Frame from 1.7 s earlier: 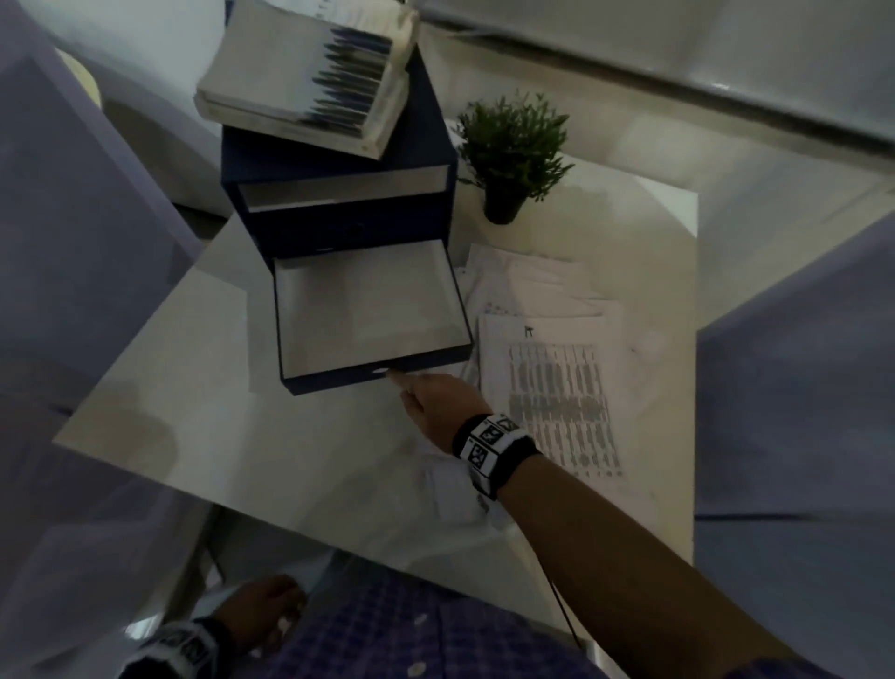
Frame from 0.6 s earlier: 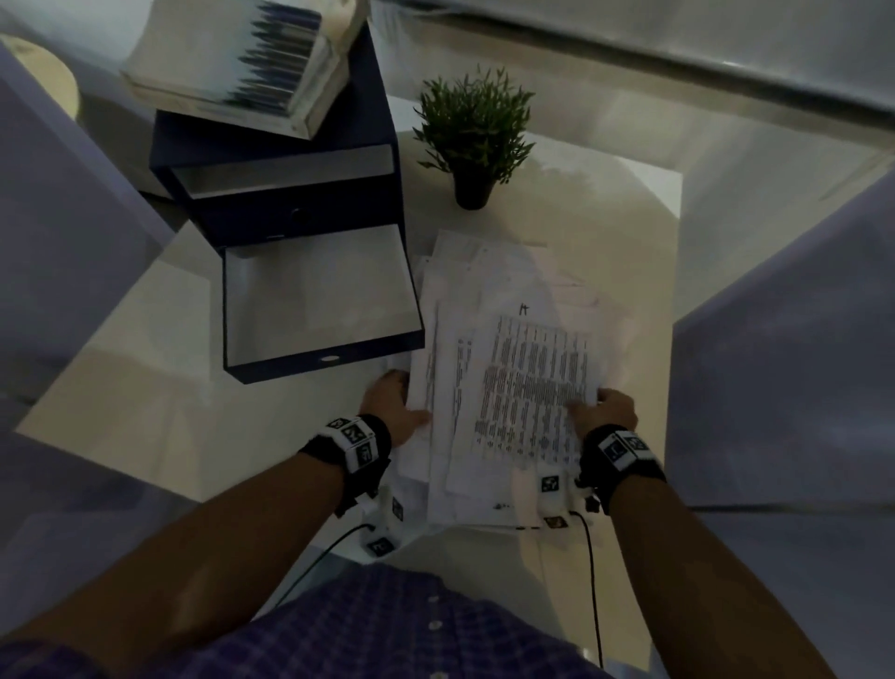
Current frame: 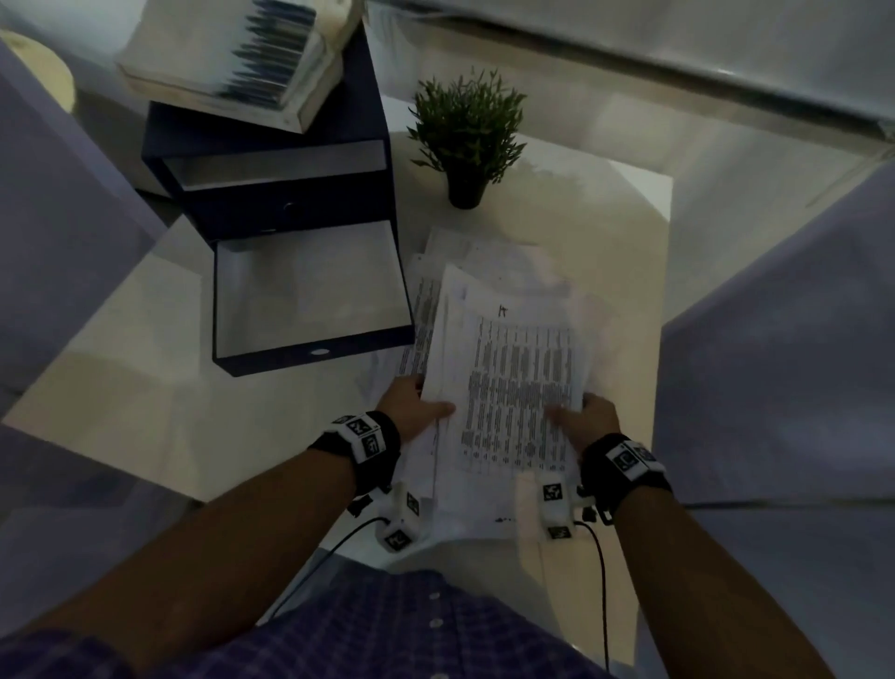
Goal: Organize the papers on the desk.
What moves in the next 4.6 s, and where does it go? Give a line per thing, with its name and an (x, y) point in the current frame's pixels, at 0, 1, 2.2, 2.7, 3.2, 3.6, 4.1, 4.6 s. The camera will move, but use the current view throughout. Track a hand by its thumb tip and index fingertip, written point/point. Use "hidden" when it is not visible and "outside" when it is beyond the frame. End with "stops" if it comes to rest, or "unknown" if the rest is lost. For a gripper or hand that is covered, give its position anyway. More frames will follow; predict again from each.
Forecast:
stack of printed papers: (503, 395) (417, 332) (424, 238) (489, 325) (481, 407) (498, 366) (483, 322) (392, 257)
loose printed sheets: (489, 259) (516, 346) (541, 342) (590, 288) (551, 288) (563, 315) (574, 340) (502, 324)
left hand: (457, 403)/(443, 386) (357, 318)/(352, 287) (368, 247)/(369, 224) (422, 342)/(420, 321) (442, 377)/(432, 382) (448, 354)/(439, 363) (436, 311)/(438, 298) (355, 270)/(353, 253)
right hand: (542, 402)/(555, 400) (501, 369)/(571, 353) (516, 369)/(566, 370) (612, 326)/(618, 316) (612, 297)/(639, 281) (557, 390)/(583, 365) (562, 365)/(596, 360) (471, 363)/(542, 331)

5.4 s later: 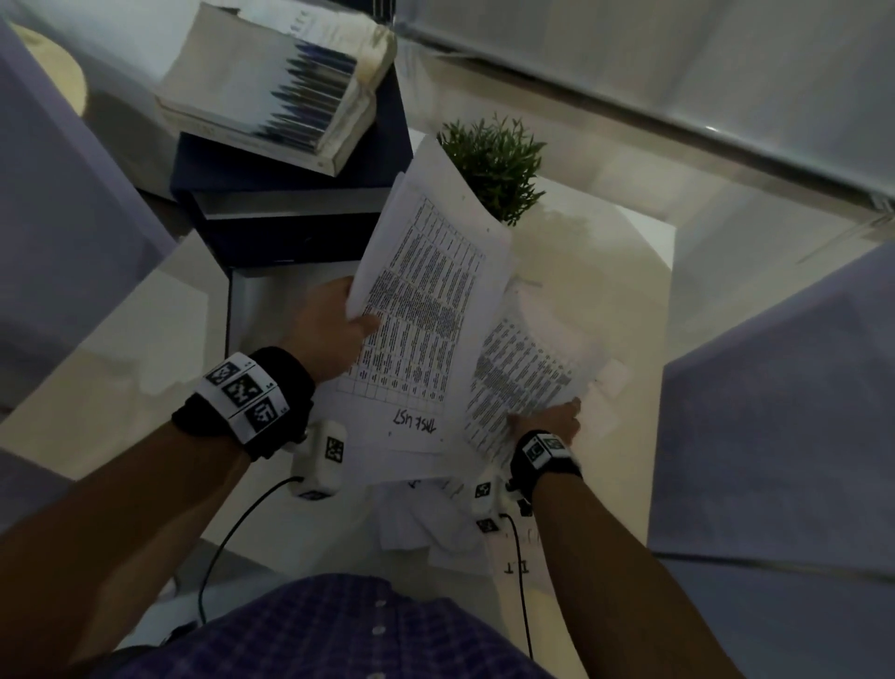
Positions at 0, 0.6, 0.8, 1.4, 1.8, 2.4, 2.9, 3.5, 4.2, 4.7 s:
stack of printed papers: (417, 311) (468, 371) (486, 396) (513, 400) (515, 413) (486, 365) (429, 316) (446, 317) (482, 377) (497, 416)
loose printed sheets: (524, 375) (595, 340) (627, 305) (534, 364) (547, 373) (565, 386) (519, 367) (541, 390) (613, 321) (583, 278)
left hand: (377, 313)/(377, 294) (431, 365)/(431, 361) (443, 393)/(442, 385) (435, 399)/(446, 405) (460, 408)/(440, 395) (440, 359)/(434, 335) (388, 317)/(379, 291) (407, 324)/(398, 294) (446, 377)/(435, 350) (457, 408)/(447, 393)
right hand: (514, 410)/(575, 406) (660, 355)/(657, 351) (697, 331)/(698, 328) (571, 377)/(576, 371) (562, 429)/(571, 402) (562, 411)/(598, 411) (520, 403)/(574, 389) (556, 424)/(625, 407) (677, 347)/(671, 334) (678, 290)/(670, 279)

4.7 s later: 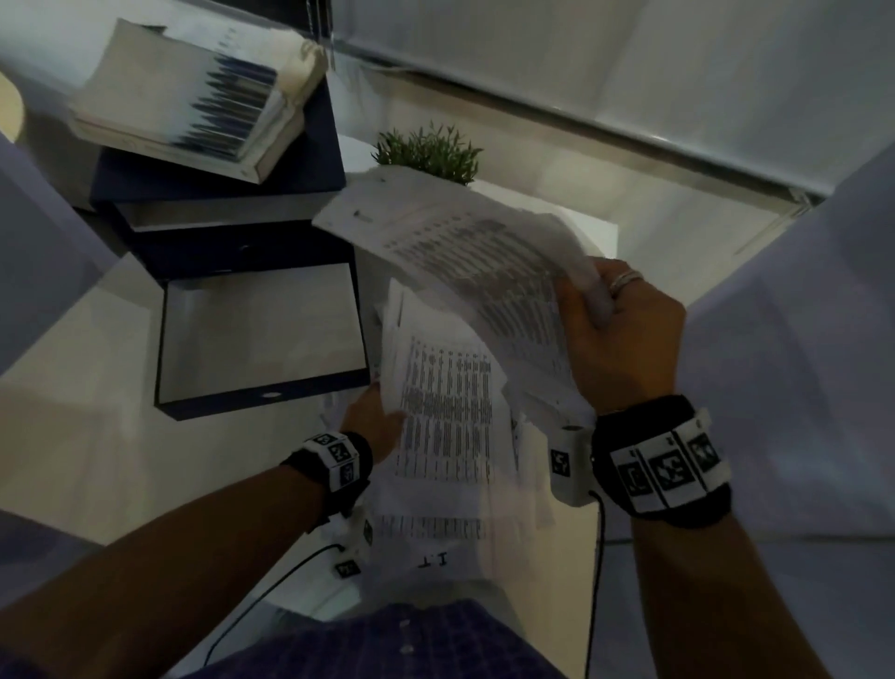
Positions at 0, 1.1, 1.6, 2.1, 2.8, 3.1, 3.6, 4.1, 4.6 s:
stack of printed papers: (445, 413) (443, 391) (500, 256) (470, 290) (385, 256) (381, 260) (390, 321) (402, 421) (441, 409)
loose printed sheets: (482, 266) (432, 463) (432, 463) (432, 463) (485, 364) (486, 360) (496, 335) (519, 329) (526, 368)
left hand: (404, 408)/(396, 394) (399, 401)/(390, 393) (406, 302)/(407, 280) (407, 321)/(406, 318) (339, 285)/(347, 285) (336, 292)/(340, 286) (349, 347)/(337, 375) (391, 402)/(394, 414) (401, 399)/(389, 396)
right hand: (571, 273)/(566, 264) (476, 408)/(510, 376) (535, 310)/(551, 309) (488, 334)/(510, 315) (481, 388)/(526, 354) (477, 390)/(510, 367) (536, 368)/(538, 378) (565, 358)/(571, 380) (491, 420)/(500, 418)

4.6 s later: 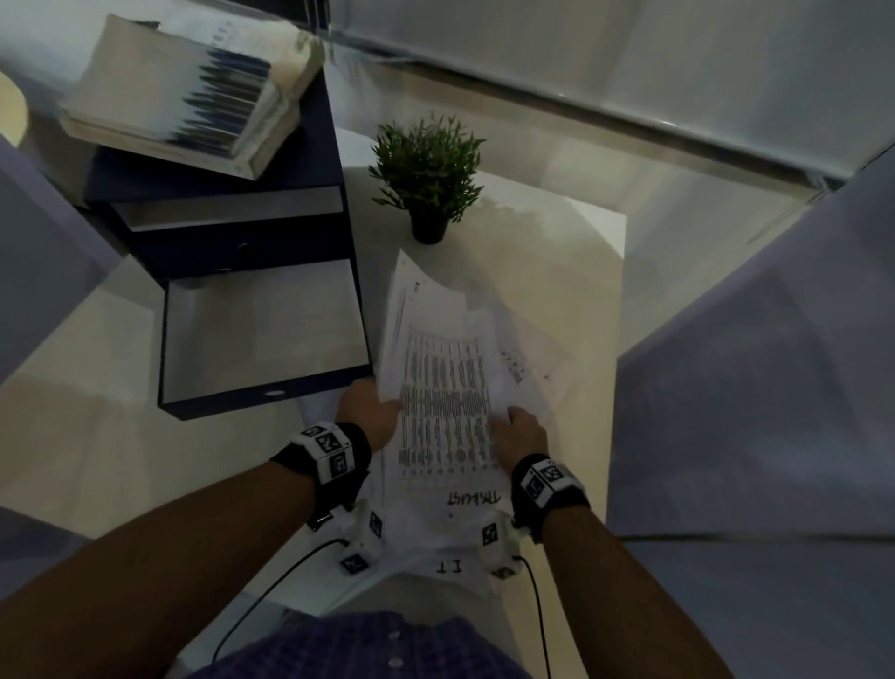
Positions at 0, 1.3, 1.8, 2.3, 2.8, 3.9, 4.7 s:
stack of printed papers: (445, 406) (383, 258) (368, 256) (384, 277) (456, 391) (461, 417) (479, 264)
loose printed sheets: (531, 364) (459, 425) (441, 452) (457, 447) (562, 338) (482, 423) (425, 449)
left hand: (403, 397)/(392, 394) (328, 253)/(326, 237) (311, 251)/(306, 237) (330, 273)/(326, 259) (407, 379)/(405, 383) (410, 382)/(396, 379) (407, 296)/(393, 258)
right hand: (495, 417)/(505, 414) (486, 392)/(513, 395) (437, 418)/(469, 393) (490, 384)/(499, 396) (602, 287)/(615, 311) (506, 377)/(518, 373) (528, 311)/(547, 284)

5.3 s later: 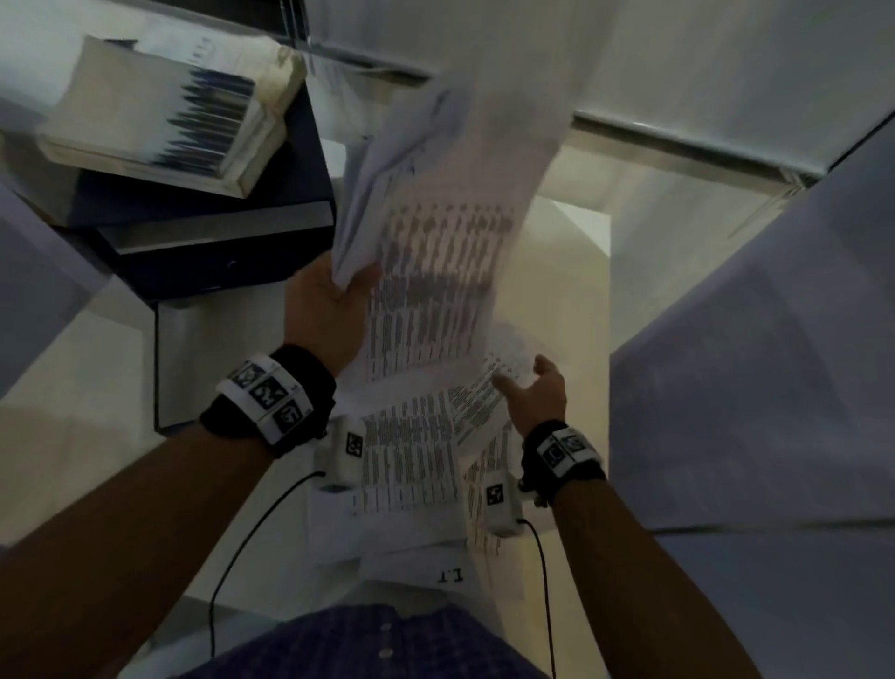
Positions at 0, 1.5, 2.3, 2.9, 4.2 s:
stack of printed papers: (434, 266) (354, 247) (434, 428) (453, 415) (348, 269)
loose printed sheets: (427, 455) (416, 425) (578, 321) (539, 371) (445, 399)
left hand: (371, 267)/(369, 293) (293, 236)/(285, 222) (404, 402)/(396, 410) (407, 409)/(393, 401) (290, 270)/(287, 251)
right hand: (492, 374)/(539, 359) (446, 412)/(459, 408) (631, 329)/(628, 357) (501, 425)/(511, 409) (460, 400)/(493, 395)

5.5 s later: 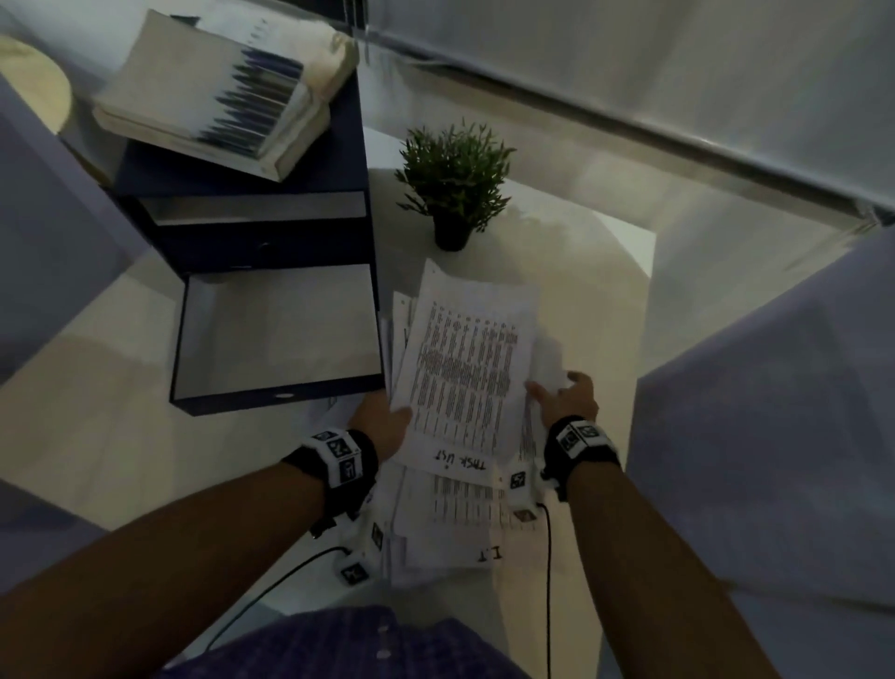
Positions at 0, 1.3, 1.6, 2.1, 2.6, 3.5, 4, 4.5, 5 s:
stack of printed papers: (461, 385) (493, 321) (502, 320) (413, 253) (380, 251) (421, 373) (451, 428) (457, 407) (394, 295)
loose printed sheets: hidden (428, 478) (428, 478) (431, 447) (429, 434) (533, 390) (532, 409) (531, 422) (447, 453)
left hand: (411, 405)/(406, 402) (437, 349)/(420, 298) (439, 327)/(430, 343) (357, 254)/(356, 265) (332, 255)/(334, 255) (395, 408)/(395, 422) (412, 395)/(408, 396) (420, 379)/(425, 368) (341, 275)/(344, 258)
right hand: (523, 380)/(564, 376) (534, 351)/(560, 329) (535, 352)/(568, 331) (468, 418)/(553, 424) (474, 409)/(503, 418) (589, 369)/(620, 377) (497, 411)/(533, 392) (538, 414)/(566, 402) (466, 415)/(541, 406)

